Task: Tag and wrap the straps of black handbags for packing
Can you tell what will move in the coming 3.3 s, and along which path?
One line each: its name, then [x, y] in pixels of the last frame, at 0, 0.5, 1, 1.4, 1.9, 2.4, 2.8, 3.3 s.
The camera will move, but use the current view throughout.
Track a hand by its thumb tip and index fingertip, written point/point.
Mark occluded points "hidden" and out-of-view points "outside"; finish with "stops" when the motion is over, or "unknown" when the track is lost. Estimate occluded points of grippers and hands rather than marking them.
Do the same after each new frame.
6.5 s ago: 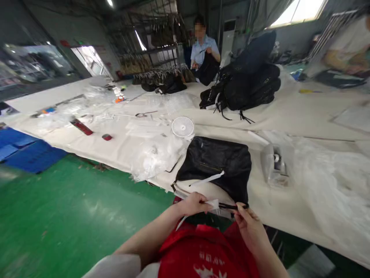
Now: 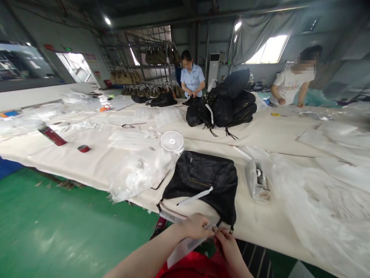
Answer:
translucent white strap wrap: [191, 242] [188, 236] [198, 228] [200, 229] [200, 230] [201, 229] stops
left hand: [214, 236]/[207, 237] [207, 220]/[202, 229] [215, 217]/[210, 222] [217, 220]/[215, 223] [213, 225]/[210, 234] [214, 224]/[209, 231] [220, 221]/[216, 229] [222, 221]/[221, 230]
right hand: [215, 227]/[217, 240] [221, 221]/[216, 217] [232, 218]/[231, 210] [232, 218]/[234, 219] [230, 230]/[223, 220] [226, 224]/[221, 223] [229, 225]/[222, 218] [230, 224]/[226, 215]

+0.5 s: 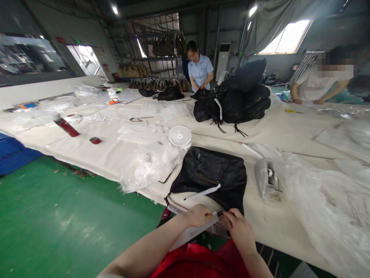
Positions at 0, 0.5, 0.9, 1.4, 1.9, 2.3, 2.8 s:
translucent white strap wrap: [195, 230] [205, 223] [207, 224] [207, 225] [208, 224] stops
left hand: [214, 216]/[209, 224] [223, 214]/[217, 218] [225, 217]/[222, 220] [221, 221]/[217, 230] [221, 220]/[216, 227] [228, 218]/[223, 225] [230, 218]/[228, 226]
right hand: [229, 218]/[223, 214] [241, 216]/[239, 208] [240, 216]/[242, 216] [238, 228]/[230, 217] [233, 221]/[228, 220] [237, 222]/[230, 215] [238, 221]/[234, 213]

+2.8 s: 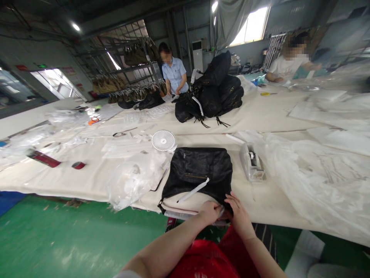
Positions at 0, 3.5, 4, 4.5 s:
translucent white strap wrap: [205, 219] hidden [209, 223] [201, 226]
piece of clear tape: hidden hidden [259, 179] [239, 206]
right hand: [229, 209]/[224, 202] [259, 165]/[258, 169] [260, 177]/[257, 180] [242, 201]/[240, 205]

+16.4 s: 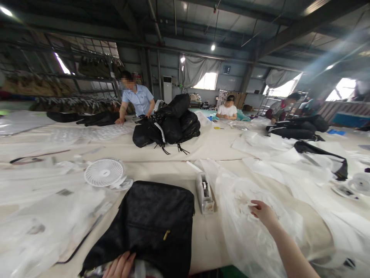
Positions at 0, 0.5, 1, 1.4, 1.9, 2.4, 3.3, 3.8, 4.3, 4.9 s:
black handbag: hidden [152, 223] [157, 218] [156, 218] [150, 221] [151, 219] [154, 216] stops
small white zipper-pull wrapper: [250, 205] [210, 224] [159, 247] [171, 235] [167, 231] stops
right hand: [252, 206]/[250, 202] [165, 270]/[163, 262] [171, 240]/[171, 241] [173, 239]/[171, 243] [172, 238]/[169, 241] [251, 209]/[247, 204] [252, 204]/[255, 207] [255, 200]/[256, 204] [253, 197]/[251, 200] [254, 215]/[252, 214]

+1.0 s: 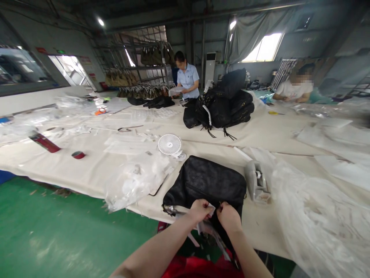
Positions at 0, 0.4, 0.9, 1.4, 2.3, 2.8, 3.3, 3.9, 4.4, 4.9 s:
small white zipper-pull wrapper: [211, 209] [222, 204] stops
left hand: [214, 208]/[213, 210] [218, 204]/[219, 209] [226, 201]/[220, 206] stops
right hand: [221, 208]/[220, 209] [224, 208]/[222, 210] [225, 207]/[221, 208] [323, 216]/[314, 207] [327, 210]/[330, 216] [331, 208]/[331, 212] [328, 203]/[323, 206] [325, 222]/[322, 220] [328, 224]/[323, 221] [344, 223]/[338, 226]

